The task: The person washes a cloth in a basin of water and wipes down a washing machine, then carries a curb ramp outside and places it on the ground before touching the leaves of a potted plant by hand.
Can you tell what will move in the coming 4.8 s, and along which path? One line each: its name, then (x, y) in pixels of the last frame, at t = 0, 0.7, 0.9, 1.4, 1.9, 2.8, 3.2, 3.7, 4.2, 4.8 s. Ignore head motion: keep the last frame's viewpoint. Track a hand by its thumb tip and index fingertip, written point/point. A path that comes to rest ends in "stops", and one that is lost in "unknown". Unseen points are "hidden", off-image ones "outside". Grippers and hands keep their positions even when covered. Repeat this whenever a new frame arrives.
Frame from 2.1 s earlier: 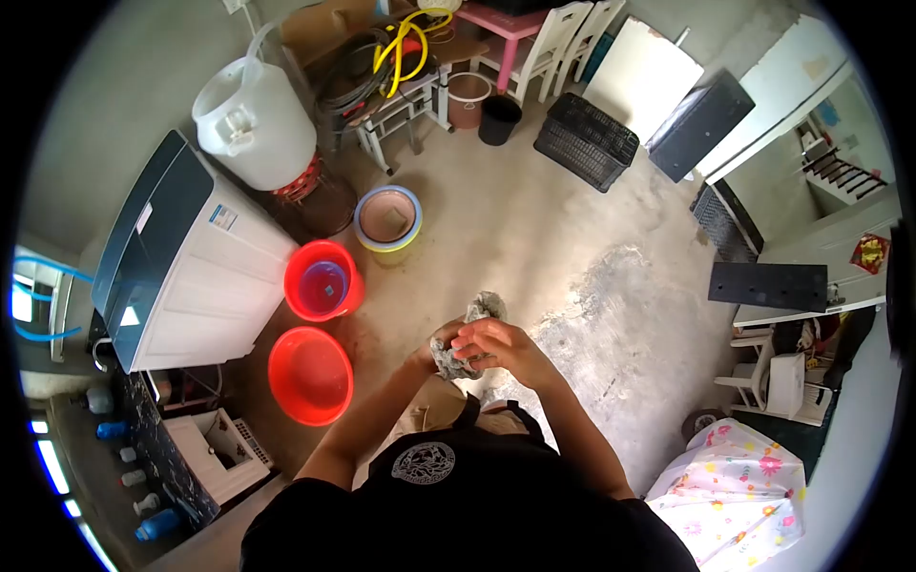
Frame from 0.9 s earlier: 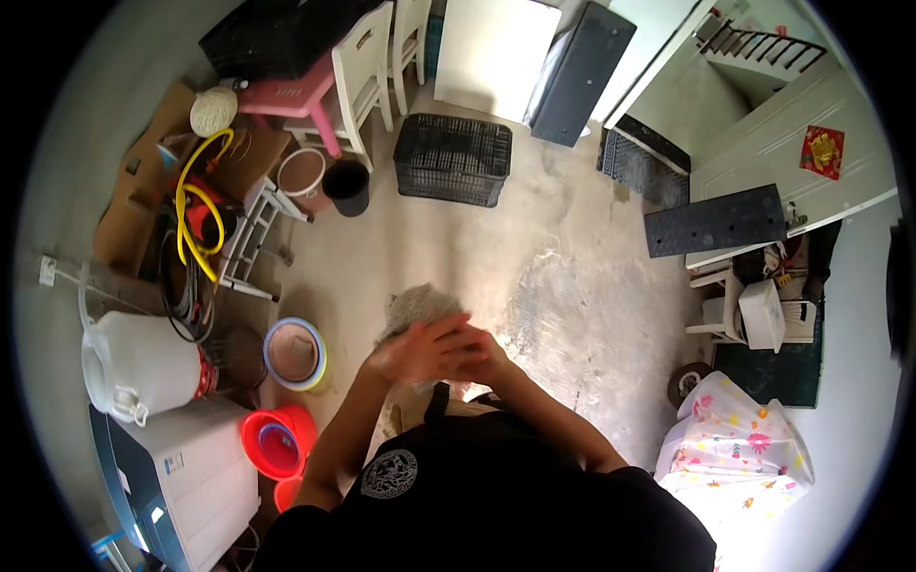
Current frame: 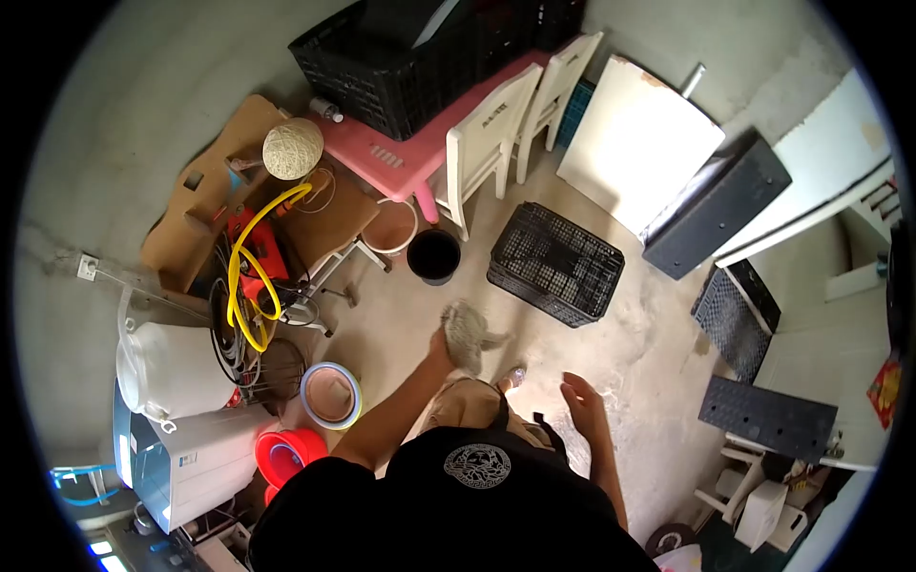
grey cleaning cloth: (467, 335) (376, 156) (381, 152) (430, 202) (515, 132) (475, 139) (475, 139) hidden hidden hidden
left hand: (468, 336)/(467, 319) (392, 163)/(360, 148) (399, 151)/(372, 136) (430, 177)/(427, 174) (505, 95)/(512, 92) (537, 189)/(539, 170) (595, 347)/(584, 341) (715, 288)/(706, 285) (744, 281)/(740, 277) (725, 251)/(718, 247)
right hand: (566, 387)/(567, 376) (606, 354)/(616, 348) (603, 305)/(609, 301) (577, 308)/(584, 308) (595, 277)/(602, 277) (592, 472)/(589, 472) (647, 449)/(640, 449) (707, 422)/(700, 413) (733, 421)/(726, 428) (806, 358)/(803, 361)

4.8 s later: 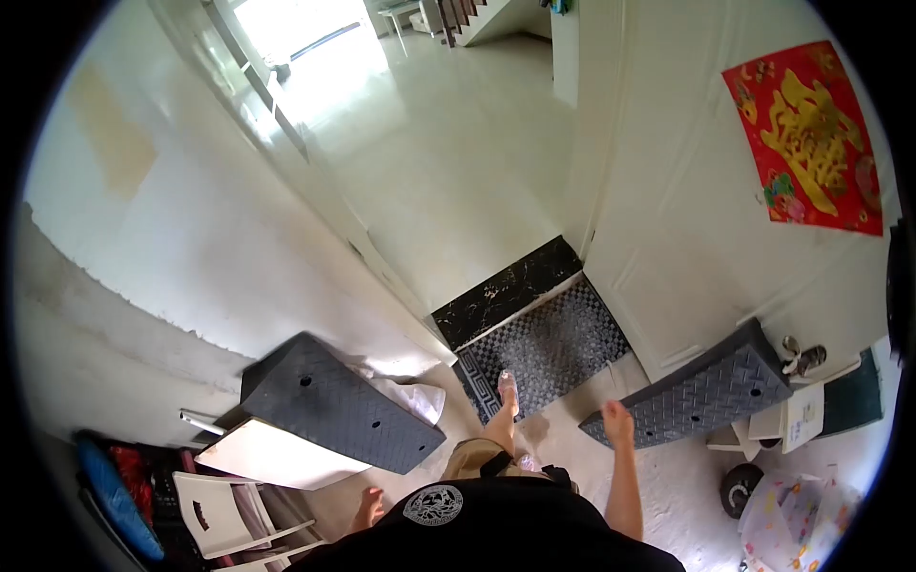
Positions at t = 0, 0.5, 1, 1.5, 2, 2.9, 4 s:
black curb ramp: (338, 405) (338, 405) (335, 410) (338, 436) (340, 438) (405, 467) (451, 441)
left hand: (383, 492)/(380, 490) (327, 371)/(315, 365) (276, 371)/(266, 368) (292, 393)/(269, 401) (322, 398)/(290, 406) (273, 462)/(285, 451) (360, 499)/(380, 495)
right hand: (604, 407)/(608, 403) (612, 347)/(617, 347) (562, 257)/(568, 254) (502, 259)/(504, 257) (326, 367)/(323, 362) (369, 428)/(364, 420) (335, 370)/(346, 383)

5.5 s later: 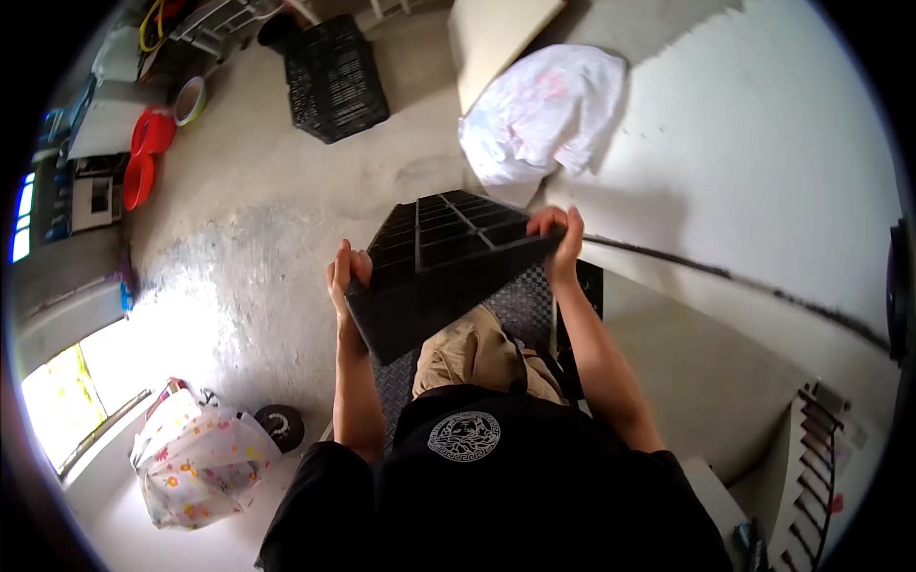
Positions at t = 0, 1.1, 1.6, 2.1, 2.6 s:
black curb ramp: (444, 265) (683, 480) (777, 451) (828, 392) (854, 355)
left hand: (338, 243)/(353, 278) (703, 407)/(677, 428) (818, 395)/(801, 410) (855, 344)/(845, 359) (870, 313)/(865, 321)
right hand: (576, 209)/(548, 234) (724, 493)/(710, 494) (788, 464)/(780, 460) (842, 394)/(837, 395) (860, 362)/(856, 364)

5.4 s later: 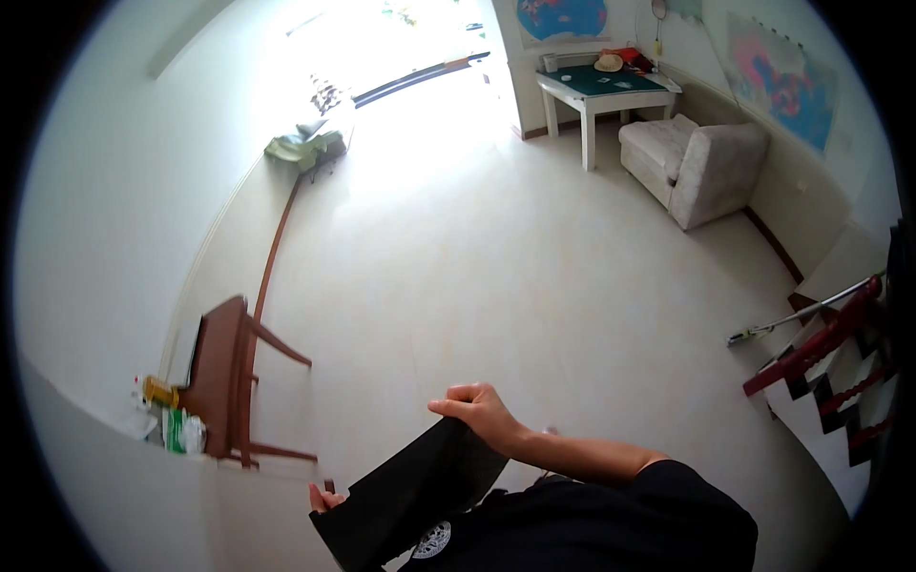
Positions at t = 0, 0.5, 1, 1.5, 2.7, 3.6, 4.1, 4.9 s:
black curb ramp: (408, 493) (388, 219) (388, 128) (387, 109) (389, 74) (391, 63) (391, 57) (385, 55)
right hand: (438, 412)/(463, 429) (388, 185)/(407, 192) (399, 114)/(408, 119) (386, 88)/(396, 90) (393, 64)/(398, 65) (394, 54)/(397, 55) (394, 50)/(397, 51) (388, 49)/(391, 49)

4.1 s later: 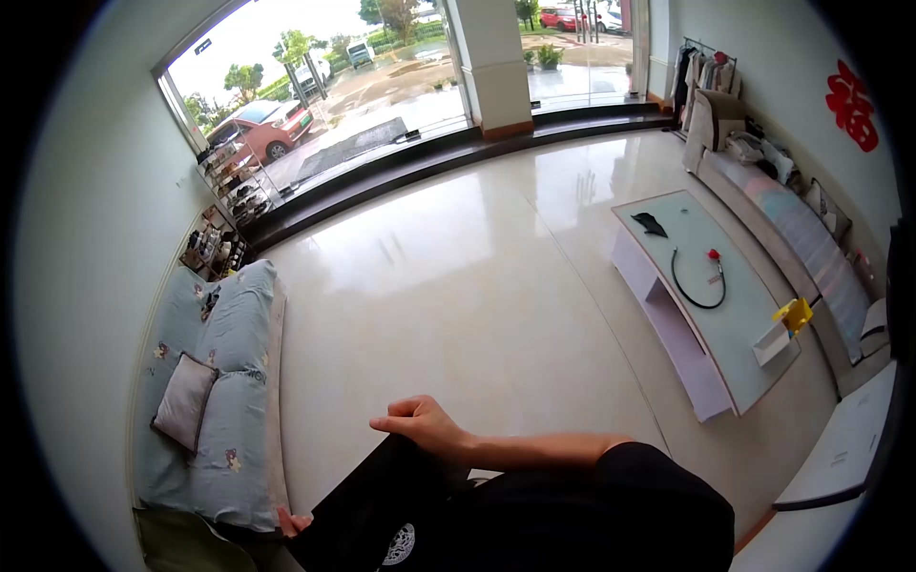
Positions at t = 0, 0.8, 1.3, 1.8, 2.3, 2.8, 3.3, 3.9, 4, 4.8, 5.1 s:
black curb ramp: (372, 500) (322, 202) (316, 151) (306, 124) (299, 106) (290, 101) (290, 108) (294, 102) (296, 101) (288, 112) (286, 121)
glass door with steel handle: (394, 74) (394, 74) (394, 74) (394, 74) (394, 74) (394, 74) (394, 74) (394, 74) (394, 74) (394, 74) (320, 70)
left hand: (272, 503)/(293, 525) (273, 227)/(281, 233) (277, 179)/(287, 178) (281, 140)/(286, 139) (278, 118)/(283, 119) (274, 112)/(277, 111) (276, 120)/(278, 120) (283, 103)/(284, 108) (289, 103)/(287, 105) (276, 110)/(275, 113) (267, 119)/(267, 123)
right hand: (374, 419)/(410, 429) (338, 158)/(351, 162) (317, 125)/(327, 126) (318, 106)/(324, 107) (306, 93)/(309, 94) (297, 91)/(300, 90) (298, 96)/(302, 97) (303, 96)/(305, 97) (304, 95)/(307, 97) (308, 74)/(314, 71) (308, 74)/(313, 74)

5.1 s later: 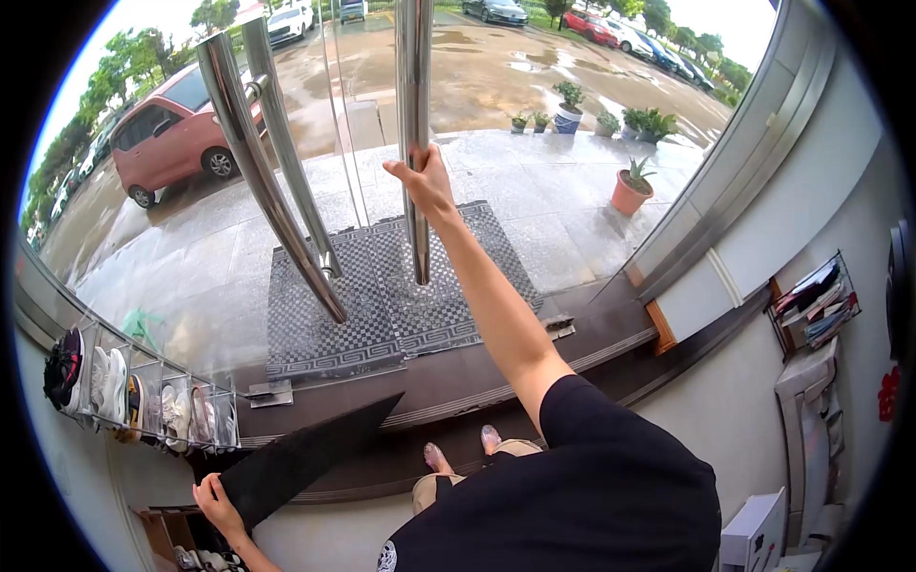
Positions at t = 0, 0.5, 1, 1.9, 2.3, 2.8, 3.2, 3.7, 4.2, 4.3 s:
black curb ramp: (298, 460) (281, 438) (308, 393) (349, 354) (355, 353) (357, 357) (356, 356) (360, 365) (352, 378) (346, 376)
glass door with steel handle: (479, 172) (563, 232) (703, 285) (717, 341) (710, 320) (716, 327) (730, 321) (723, 294) (706, 294) (697, 291)
left hand: (211, 478)/(214, 478) (199, 453)/(201, 455) (254, 397)/(250, 408) (291, 344)/(284, 354) (290, 341)/(282, 353) (291, 346)/(284, 357) (293, 348)/(286, 357) (297, 361)/(285, 360) (310, 378)/(292, 397) (304, 378)/(289, 392)
right hand: (390, 167)/(414, 161) (493, 324)/(505, 297) (712, 463)/(716, 452) (793, 489)/(801, 482) (769, 428)/(796, 463) (789, 434)/(810, 462) (814, 422)/(832, 440) (825, 402)/(841, 414) (802, 385)/(814, 404) (739, 343)/(746, 347)

